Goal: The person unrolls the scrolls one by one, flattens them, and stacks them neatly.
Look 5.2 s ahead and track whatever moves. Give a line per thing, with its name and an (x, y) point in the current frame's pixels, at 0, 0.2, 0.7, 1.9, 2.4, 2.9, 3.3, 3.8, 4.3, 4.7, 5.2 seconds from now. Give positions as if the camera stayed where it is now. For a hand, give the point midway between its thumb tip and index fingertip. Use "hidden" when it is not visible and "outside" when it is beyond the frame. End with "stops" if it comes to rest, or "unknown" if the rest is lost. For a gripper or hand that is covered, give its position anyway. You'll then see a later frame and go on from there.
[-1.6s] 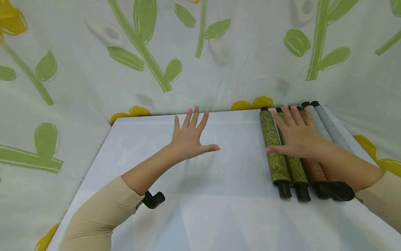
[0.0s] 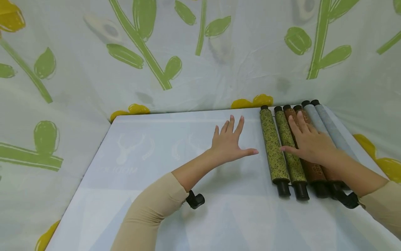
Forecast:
green patterned scroll: (281, 144) (281, 144) (281, 144) (281, 144) (279, 144) (278, 144) (277, 144) (271, 148) (265, 150) (255, 149) (244, 147)
left hand: (250, 133) (252, 133) (260, 138) (264, 143) (276, 149) (280, 150) (279, 151) (273, 155) (264, 156) (256, 156) (245, 155)
right hand: (285, 132) (286, 132) (288, 132) (286, 138) (283, 141) (281, 142) (281, 143) (274, 148) (268, 151) (258, 150) (246, 149)

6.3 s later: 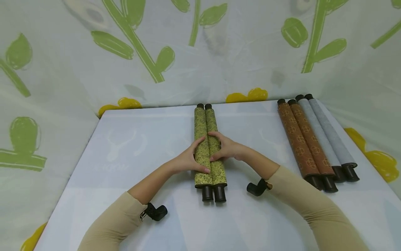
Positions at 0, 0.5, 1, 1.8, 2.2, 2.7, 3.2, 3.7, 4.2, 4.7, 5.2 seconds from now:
green patterned scroll: (208, 144) (194, 144) (185, 143) (185, 144) (186, 145) stops
left hand: (206, 152) (191, 153) (182, 153) (182, 151) (179, 152) (180, 152) (174, 149) (174, 149) (168, 148) stops
right hand: (207, 146) (193, 146) (184, 146) (184, 146) (189, 145) (189, 147) (195, 144) (197, 144) (203, 141) (201, 142) (206, 142)

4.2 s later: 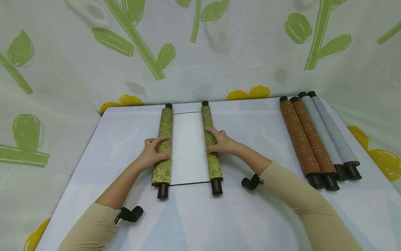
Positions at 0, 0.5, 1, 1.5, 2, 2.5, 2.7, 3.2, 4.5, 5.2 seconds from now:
left hand: (168, 145) (168, 146) (166, 146) (166, 145) (165, 146) (159, 145) (157, 145) (157, 144) (150, 147) (144, 147)
right hand: (204, 139) (202, 140) (206, 140) (208, 140) (208, 140) (212, 139) (213, 138) (214, 138) (221, 140) (230, 136)

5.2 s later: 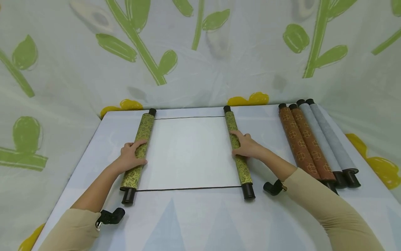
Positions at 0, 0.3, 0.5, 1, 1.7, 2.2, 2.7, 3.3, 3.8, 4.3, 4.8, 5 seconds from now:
left hand: (144, 151) (142, 150) (140, 150) (139, 148) (138, 147) (136, 149) (134, 148) (131, 150) (127, 148) (120, 146) stops
right hand: (230, 141) (233, 138) (233, 139) (233, 142) (237, 141) (238, 142) (240, 141) (240, 142) (242, 141) (244, 140) stops

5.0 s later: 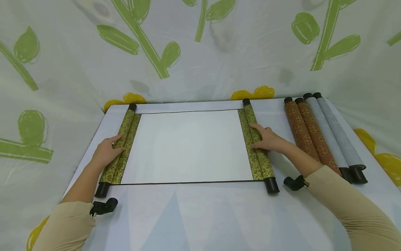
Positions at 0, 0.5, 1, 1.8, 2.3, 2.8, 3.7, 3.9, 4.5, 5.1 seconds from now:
left hand: (121, 140) (121, 140) (126, 133) (155, 135) (175, 137) (191, 135) (243, 134) (254, 134) (299, 142) (308, 146)
right hand: (250, 135) (251, 136) (257, 135) (257, 134) (265, 131) (281, 129) (309, 127) (315, 127) (327, 135) (332, 141)

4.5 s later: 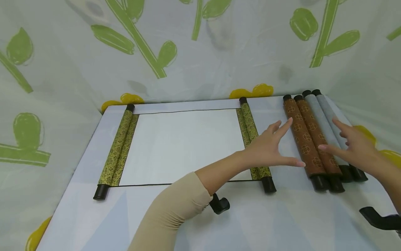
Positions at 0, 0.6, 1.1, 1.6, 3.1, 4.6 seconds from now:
brown patterned scroll: (308, 135) (308, 135) (308, 135) (306, 134) (297, 127) (256, 130)
left hand: (297, 141) (307, 144) (316, 160) (311, 156) (300, 148) (256, 151)
right hand: (326, 133) (331, 139) (328, 144) (321, 143) (305, 145) (259, 143)

